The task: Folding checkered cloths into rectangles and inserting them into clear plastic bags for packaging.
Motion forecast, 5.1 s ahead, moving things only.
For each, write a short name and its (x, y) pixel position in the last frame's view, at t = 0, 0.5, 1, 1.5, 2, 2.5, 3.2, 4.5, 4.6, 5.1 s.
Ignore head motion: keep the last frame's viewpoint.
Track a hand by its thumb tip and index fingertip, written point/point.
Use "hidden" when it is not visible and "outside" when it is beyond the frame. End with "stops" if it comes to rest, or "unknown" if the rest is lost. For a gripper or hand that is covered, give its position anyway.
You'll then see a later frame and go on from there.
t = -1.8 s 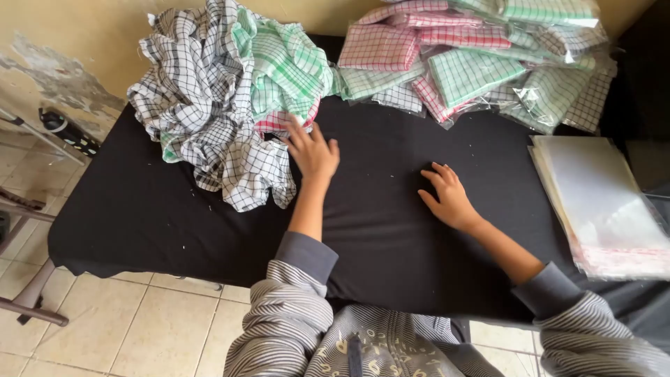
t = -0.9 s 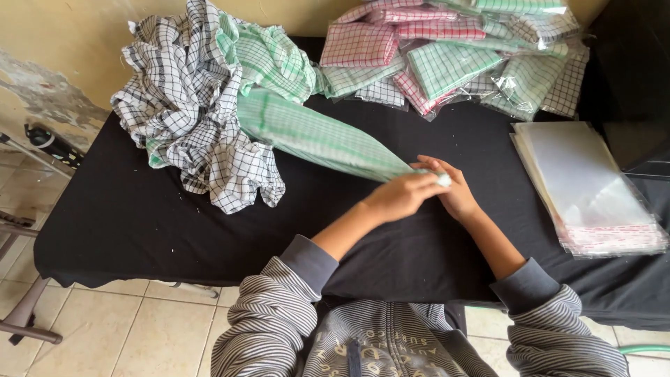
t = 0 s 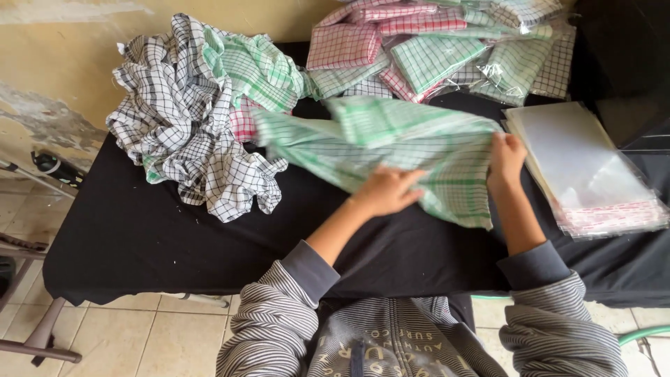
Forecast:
green and white checkered cloth: (398, 152) (415, 169) (411, 173) (414, 163) (409, 160) (410, 166) (414, 195) (414, 172) (414, 173) (413, 180)
left hand: (421, 196)/(427, 172) (389, 226)/(355, 218) (341, 150)/(306, 133) (312, 131)/(307, 120) (355, 210)/(356, 180) (316, 216)/(313, 206) (285, 247)/(276, 244) (350, 179)/(338, 153) (345, 179)/(334, 152) (344, 136)/(332, 122)
right hand: (492, 137)/(490, 139) (537, 165)/(537, 141) (444, 148)/(443, 146) (549, 102)/(559, 95) (466, 228)/(458, 197) (530, 223)/(519, 218) (580, 280)/(572, 282) (473, 187)/(476, 163) (480, 186)/(487, 164) (483, 136)/(493, 123)

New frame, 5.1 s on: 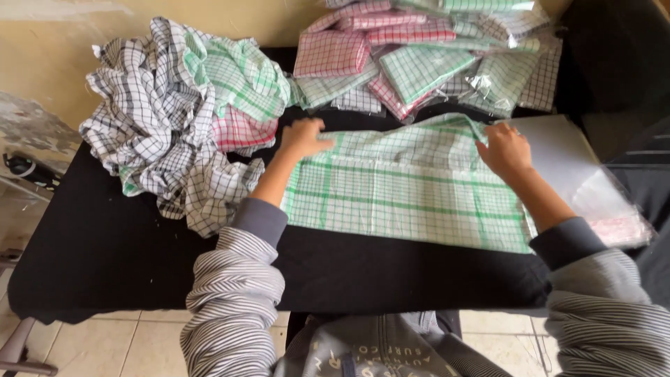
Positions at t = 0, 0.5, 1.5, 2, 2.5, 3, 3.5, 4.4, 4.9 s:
green and white checkered cloth: (406, 188) (409, 189) (408, 174) (406, 196) (406, 199) (407, 198) (405, 199) (402, 199) (399, 186)
left hand: (336, 142)/(324, 127) (341, 167)/(312, 176) (326, 85)/(334, 86) (284, 197)/(298, 194) (307, 211)/(298, 204) (345, 181)/(345, 158) (304, 168)/(273, 151) (291, 179)/(296, 159) (301, 215)/(285, 158)
right hand: (476, 144)/(486, 131) (514, 142)/(508, 136) (545, 125)/(528, 113) (527, 237)/(508, 221) (505, 246)/(517, 238) (454, 196)/(455, 169) (509, 203)/(533, 188) (523, 193)/(533, 196) (516, 171)/(509, 152)

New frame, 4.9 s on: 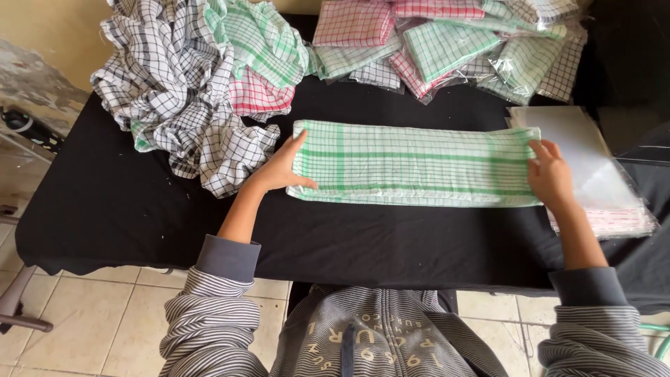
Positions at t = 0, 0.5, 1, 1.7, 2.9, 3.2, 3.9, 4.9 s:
green and white checkered cloth: (417, 165) (413, 167) (406, 167) (406, 166) (445, 164) (445, 168) (449, 167) (451, 170)
left hand: (319, 187)/(305, 128) (315, 196)/(303, 133) (309, 195)/(297, 133) (307, 195)/(297, 135) (437, 176)/(419, 98) (414, 161)/(420, 138) (399, 191)/(395, 150) (396, 165)/(382, 140)
right hand: (533, 161)/(528, 141) (465, 162)/(475, 141) (476, 165)/(491, 146) (394, 168)/(394, 144) (455, 120)/(415, 132) (429, 156)/(439, 135) (446, 167)/(441, 148) (414, 159)/(427, 135)

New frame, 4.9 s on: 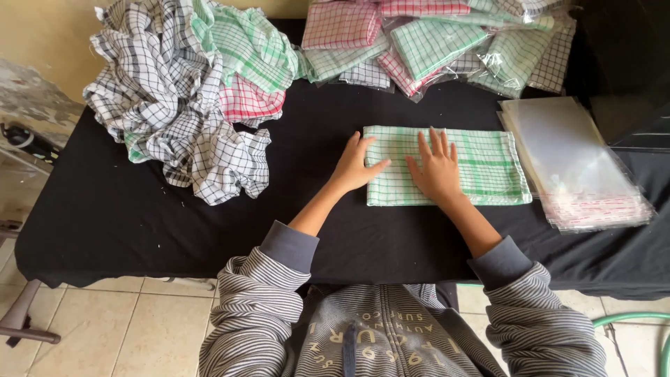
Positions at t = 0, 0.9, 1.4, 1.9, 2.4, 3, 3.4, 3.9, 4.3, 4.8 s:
left hand: (390, 164)/(375, 140) (421, 155)/(403, 114) (452, 164)/(451, 124) (433, 187)/(426, 155) (434, 208)/(420, 149) (416, 159)/(413, 132) (434, 154)/(441, 129) (437, 184)/(433, 158) (444, 199)/(428, 158) (441, 204)/(421, 148)
right hand: (407, 157)/(420, 132) (440, 132)/(417, 130) (456, 126)/(435, 131) (447, 150)/(458, 133) (424, 151)/(434, 131) (426, 142)/(430, 131) (448, 126)/(424, 131) (466, 140)/(453, 158) (441, 153)/(435, 134) (415, 174)/(434, 135)

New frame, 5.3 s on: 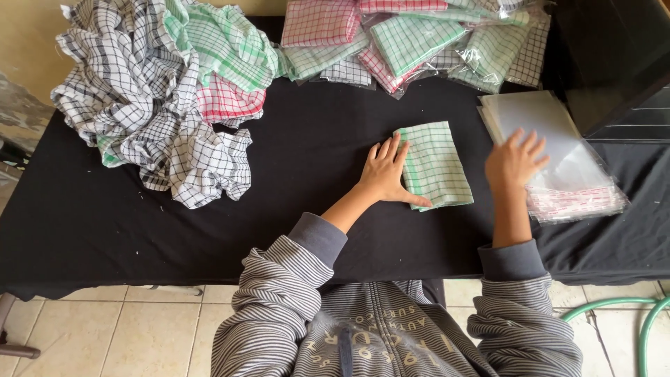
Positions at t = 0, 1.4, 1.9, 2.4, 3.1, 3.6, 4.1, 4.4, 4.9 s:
green and white checkered cloth: (434, 165) (428, 169) (428, 169) (428, 169) (433, 170) (423, 168) (462, 151) (432, 172) (434, 164)
clear plastic bag: (551, 155) (393, 124) (389, 123) (395, 124) (359, 117) (354, 115) (363, 126) (362, 121) (351, 115)
left hand: (428, 209)/(407, 144) (394, 134)/(393, 118) (399, 143)/(390, 121) (397, 137)/(393, 117) (380, 126)/(377, 113) (374, 122)/(369, 109) (370, 123)/(366, 121) (370, 118)/(374, 114) (357, 112)/(375, 106)
right hand: (494, 148)/(520, 129) (437, 138)/(446, 131) (435, 137)/(433, 136) (431, 142)/(434, 132) (435, 155)/(459, 144) (415, 160)/(421, 146) (470, 129)/(465, 122) (435, 161)/(431, 147) (437, 149)/(434, 138)

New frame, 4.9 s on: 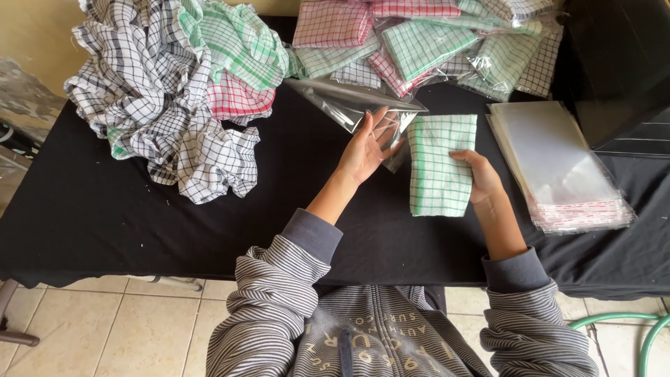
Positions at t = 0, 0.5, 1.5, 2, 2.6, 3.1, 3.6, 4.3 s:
green and white checkered cloth: (441, 165) (432, 169) (427, 174) (421, 171) (412, 140) (399, 141) (398, 140) (377, 145)
clear plastic bag: (361, 113) (362, 117) (389, 124) (395, 123) (367, 109) (371, 130) (380, 138) (384, 147)
left hand: (367, 111)/(385, 105) (392, 126)/(399, 112) (416, 142)/(419, 136) (411, 138)/(403, 156) (386, 119)/(382, 130) (396, 132)/(394, 147) (404, 135)/(417, 165) (444, 162)/(451, 199)
right hand: (445, 151)/(442, 140) (433, 153)/(426, 141) (435, 142)/(428, 153) (439, 144)/(428, 145) (437, 156)/(435, 140) (437, 153)/(445, 147) (434, 147)/(442, 143) (448, 142)/(440, 136)

